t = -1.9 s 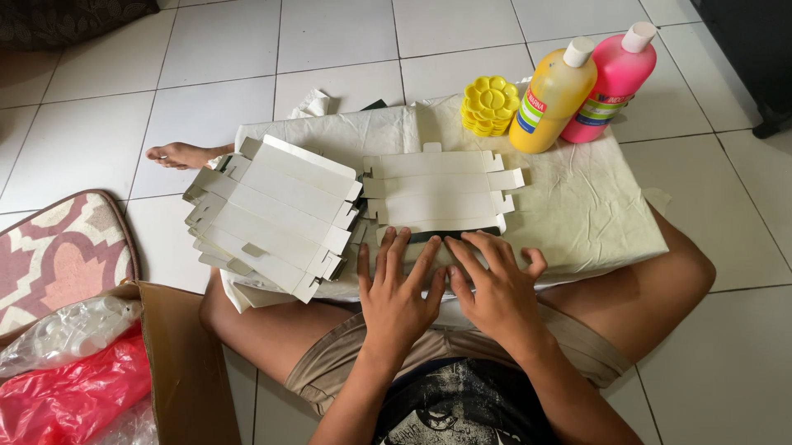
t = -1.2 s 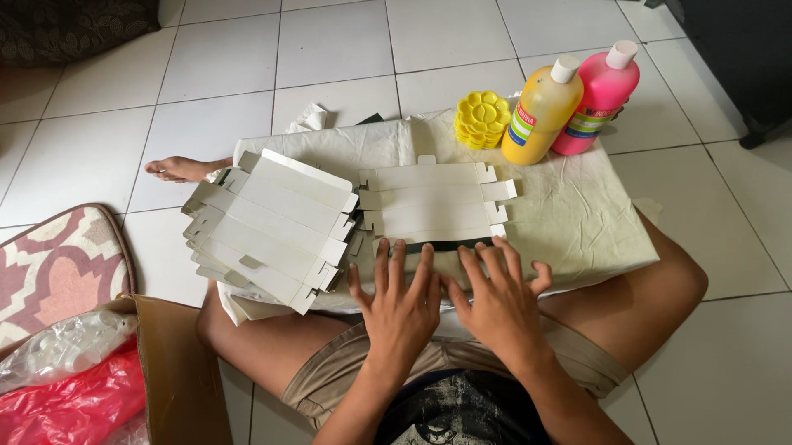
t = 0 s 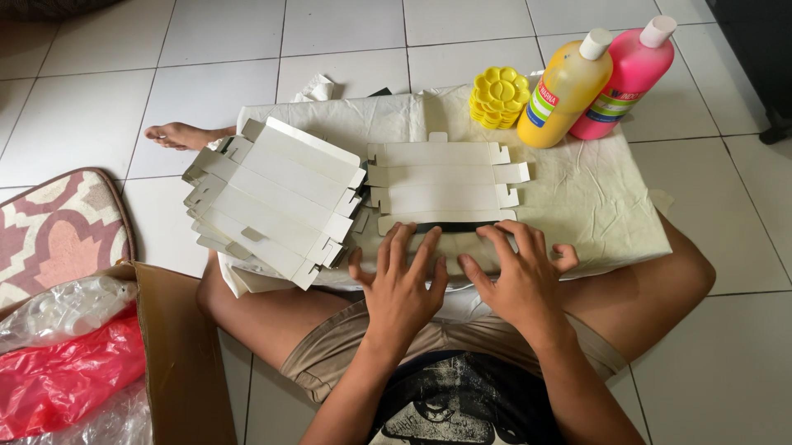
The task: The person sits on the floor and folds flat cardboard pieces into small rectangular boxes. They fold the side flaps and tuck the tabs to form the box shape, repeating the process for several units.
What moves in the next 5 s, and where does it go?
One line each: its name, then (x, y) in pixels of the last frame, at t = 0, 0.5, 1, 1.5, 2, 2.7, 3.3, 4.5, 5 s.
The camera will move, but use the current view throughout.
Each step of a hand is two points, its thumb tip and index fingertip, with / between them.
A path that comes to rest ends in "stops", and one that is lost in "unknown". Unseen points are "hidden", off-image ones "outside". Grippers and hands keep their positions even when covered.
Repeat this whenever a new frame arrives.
right hand: (461, 259)/(482, 231) (463, 258)/(471, 231) (464, 257)/(478, 233) (462, 255)/(458, 229) (489, 251)/(490, 237) (455, 255)/(461, 233) (480, 247)/(485, 234) (477, 241)/(484, 227) (479, 240)/(485, 234)

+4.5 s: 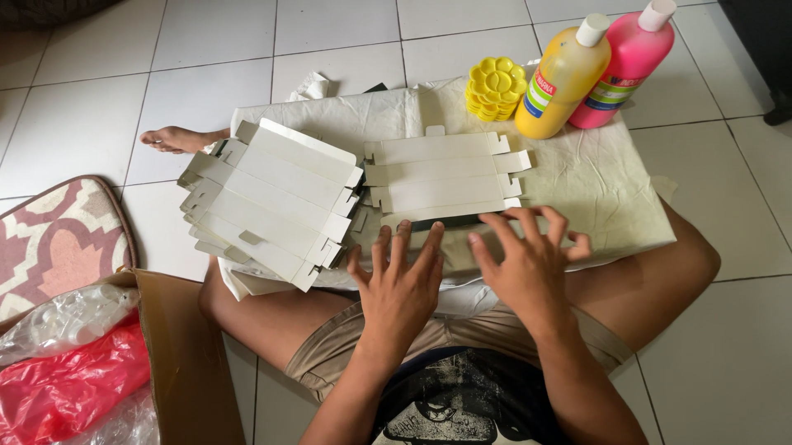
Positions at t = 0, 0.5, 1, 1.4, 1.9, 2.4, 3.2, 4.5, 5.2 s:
left hand: (435, 254)/(439, 227) (449, 253)/(437, 225) (445, 235)/(438, 219) (447, 235)/(438, 216) (444, 236)/(439, 217) (444, 239)/(437, 218) (447, 240)/(440, 218) (436, 237)/(438, 218) (428, 242)/(437, 221)
right hand: (477, 236)/(483, 222) (478, 236)/(485, 229) (477, 225)/(489, 219) (465, 235)/(469, 220) (477, 226)/(488, 210) (486, 229)/(488, 217) (467, 235)/(472, 221) (464, 232)/(466, 216) (476, 228)/(479, 220)

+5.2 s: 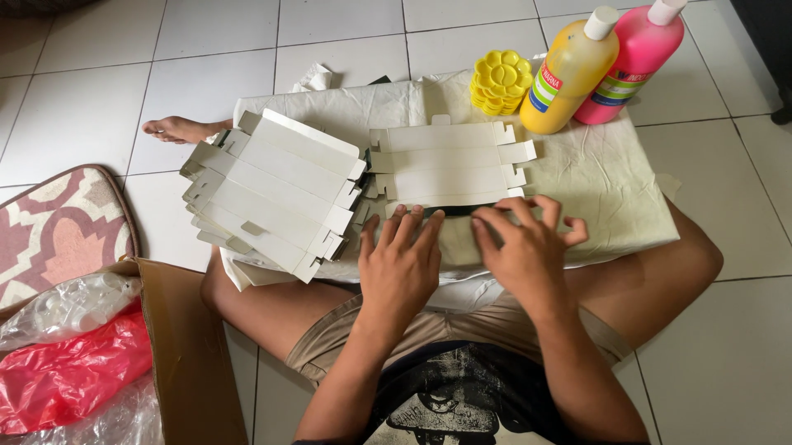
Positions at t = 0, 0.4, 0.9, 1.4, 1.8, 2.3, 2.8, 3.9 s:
black and white cardboard box blank: (448, 166) (448, 166) (448, 166) (452, 175) (462, 186) (465, 197) (463, 196) (451, 191)
left hand: (431, 236)/(440, 216) (433, 240)/(444, 216) (414, 245)/(427, 217) (431, 221)/(427, 201) (436, 224)/(430, 224) (434, 214)/(443, 204) (444, 242)/(455, 225) (436, 241)/(444, 217)
right hand: (479, 223)/(482, 216) (477, 221)/(486, 214) (496, 224)/(501, 214) (489, 221)/(496, 211) (511, 223)/(512, 216) (503, 212)/(503, 196) (462, 249)/(462, 227) (481, 246)/(483, 224)

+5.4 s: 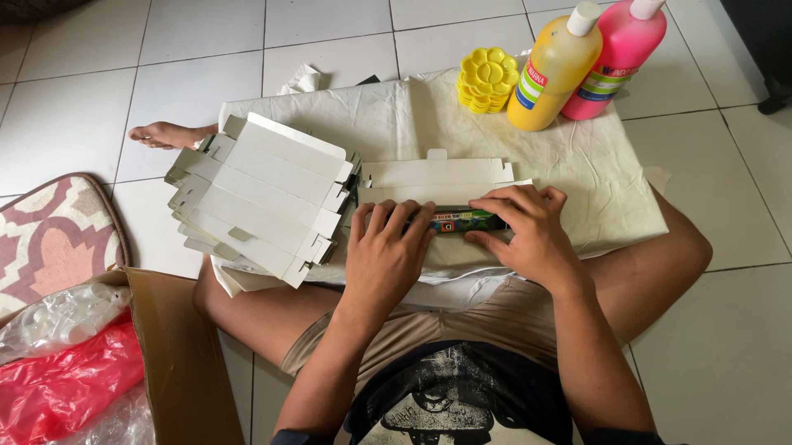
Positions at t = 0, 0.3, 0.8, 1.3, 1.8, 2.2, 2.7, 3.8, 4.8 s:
black and white cardboard box blank: (441, 195) (444, 191) (443, 195) (450, 206) (445, 216) (455, 205) (444, 189) (449, 196) (452, 196)
left hand: (431, 225)/(429, 207) (426, 222)/(431, 228) (416, 228)/(419, 225) (422, 232)/(417, 170) (416, 254)/(442, 205) (425, 212)/(406, 163) (443, 237)/(441, 211) (466, 220)/(453, 174) (465, 228)/(451, 173)
right hand: (464, 235)/(473, 204) (470, 234)/(480, 222) (476, 236)/(483, 213) (496, 229)/(510, 188) (489, 251)/(503, 246) (490, 213)/(517, 164) (473, 206)/(481, 202) (469, 207)/(465, 191) (470, 171)/(462, 161)

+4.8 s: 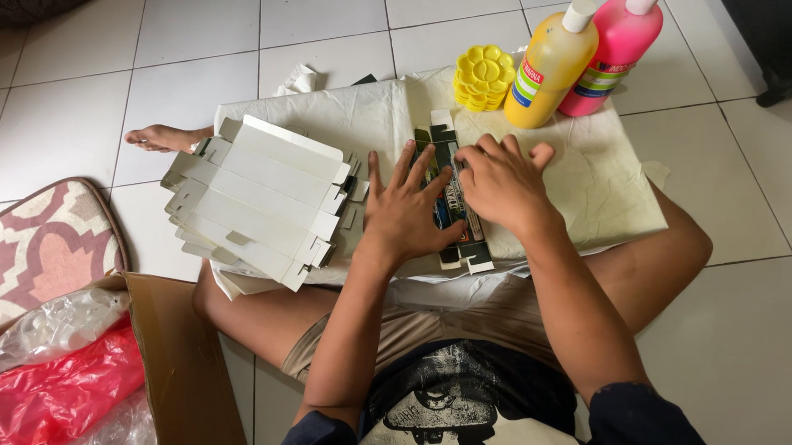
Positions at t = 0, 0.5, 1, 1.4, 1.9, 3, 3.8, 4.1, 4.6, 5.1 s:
right hand: (469, 169)/(460, 159) (458, 150)/(462, 153) (485, 212)/(480, 212) (484, 238)/(486, 236) (462, 148)/(463, 157) (500, 247)/(503, 251) (460, 140)/(466, 143) (466, 164)/(474, 170) (497, 240)/(489, 241) (461, 165)/(456, 164)

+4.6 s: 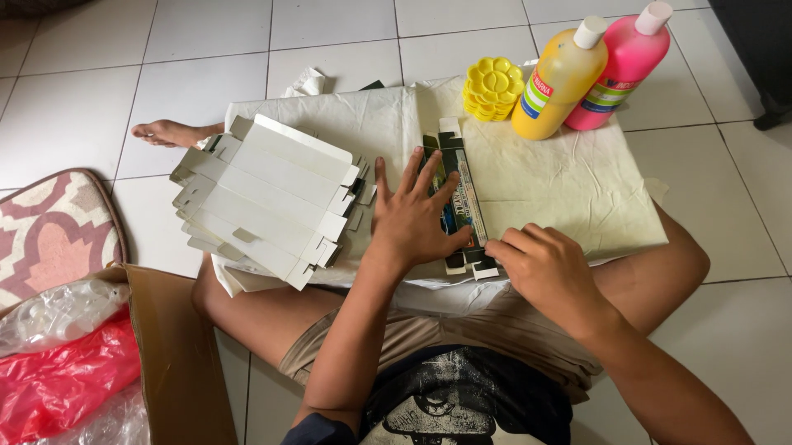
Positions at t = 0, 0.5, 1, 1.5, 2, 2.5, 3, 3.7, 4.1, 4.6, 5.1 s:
black and white cardboard box blank: (455, 200) (456, 201) (457, 209) (462, 218) (472, 212) (483, 207) (482, 231) (481, 191) (468, 183) (467, 186) (464, 216)
left hand: (470, 232)/(456, 178) (471, 234)/(455, 178) (466, 235)/(465, 187) (462, 228)/(454, 171) (461, 221)/(488, 189) (469, 250)/(514, 227) (448, 330)/(457, 217) (435, 218)/(407, 149) (434, 203)/(399, 148) (436, 216)/(443, 204) (475, 243)/(472, 204)
right hand: (501, 248)/(493, 249) (468, 173)/(464, 172) (469, 178)/(450, 140) (488, 204)/(490, 164) (492, 210)/(532, 143) (510, 220)/(528, 185) (532, 244)/(538, 237) (507, 228)/(553, 144) (510, 193)/(569, 135) (473, 217)/(485, 198) (476, 219)/(473, 210)

